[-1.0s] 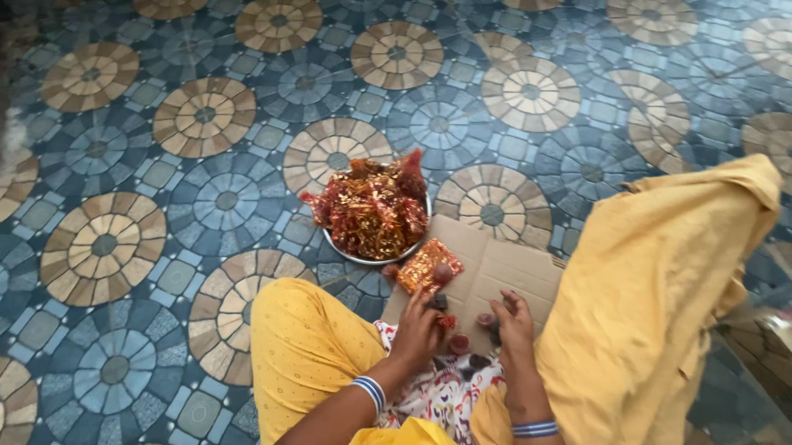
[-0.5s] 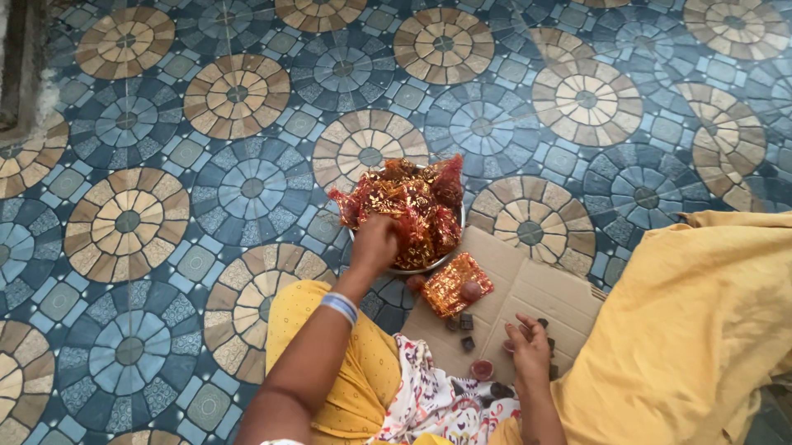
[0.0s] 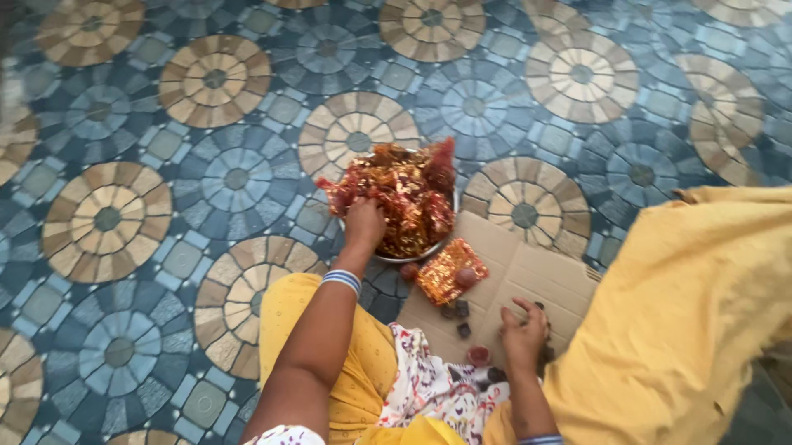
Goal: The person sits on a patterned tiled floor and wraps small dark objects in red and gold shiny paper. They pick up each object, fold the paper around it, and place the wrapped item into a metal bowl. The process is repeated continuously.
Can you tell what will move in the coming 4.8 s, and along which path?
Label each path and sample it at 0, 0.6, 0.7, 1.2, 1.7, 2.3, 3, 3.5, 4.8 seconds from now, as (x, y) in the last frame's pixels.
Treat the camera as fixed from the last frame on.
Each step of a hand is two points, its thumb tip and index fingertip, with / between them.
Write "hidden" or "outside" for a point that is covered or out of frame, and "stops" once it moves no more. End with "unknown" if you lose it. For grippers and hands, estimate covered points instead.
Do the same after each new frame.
orange-gold shiny wrapping sheet: (449, 271) (449, 271) (449, 271) (459, 272) (455, 269) (446, 249) (435, 302) (448, 331) (438, 335)
left hand: (382, 209)/(376, 205) (363, 219)/(358, 204) (367, 212)/(362, 196) (444, 269)/(451, 249) (438, 266)/(437, 256) (431, 248)/(431, 241) (433, 305)/(415, 272) (439, 345)/(436, 337) (443, 341)/(442, 335)
right hand: (506, 310)/(518, 300) (445, 303)/(459, 283) (443, 305)/(457, 284) (452, 301)/(465, 281) (459, 296)/(470, 278) (453, 299)/(459, 285) (459, 320)/(462, 314) (452, 344)/(455, 336) (505, 352)/(505, 341)

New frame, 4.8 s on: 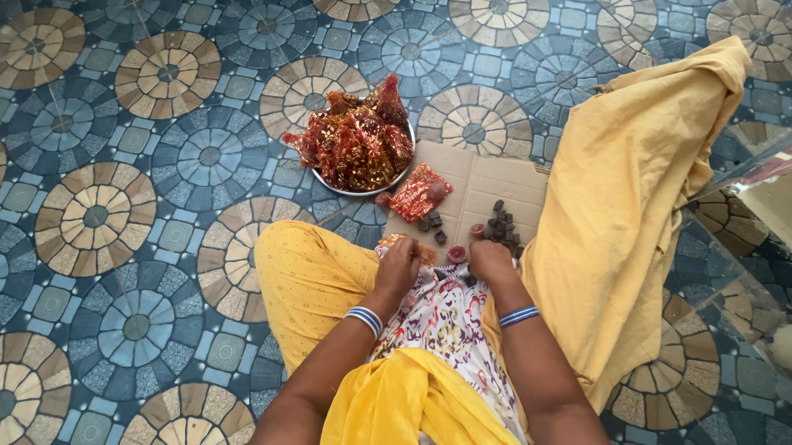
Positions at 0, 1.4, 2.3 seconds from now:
right hand: (478, 265)/(477, 257) (439, 251)/(441, 244) (437, 279)/(442, 274)

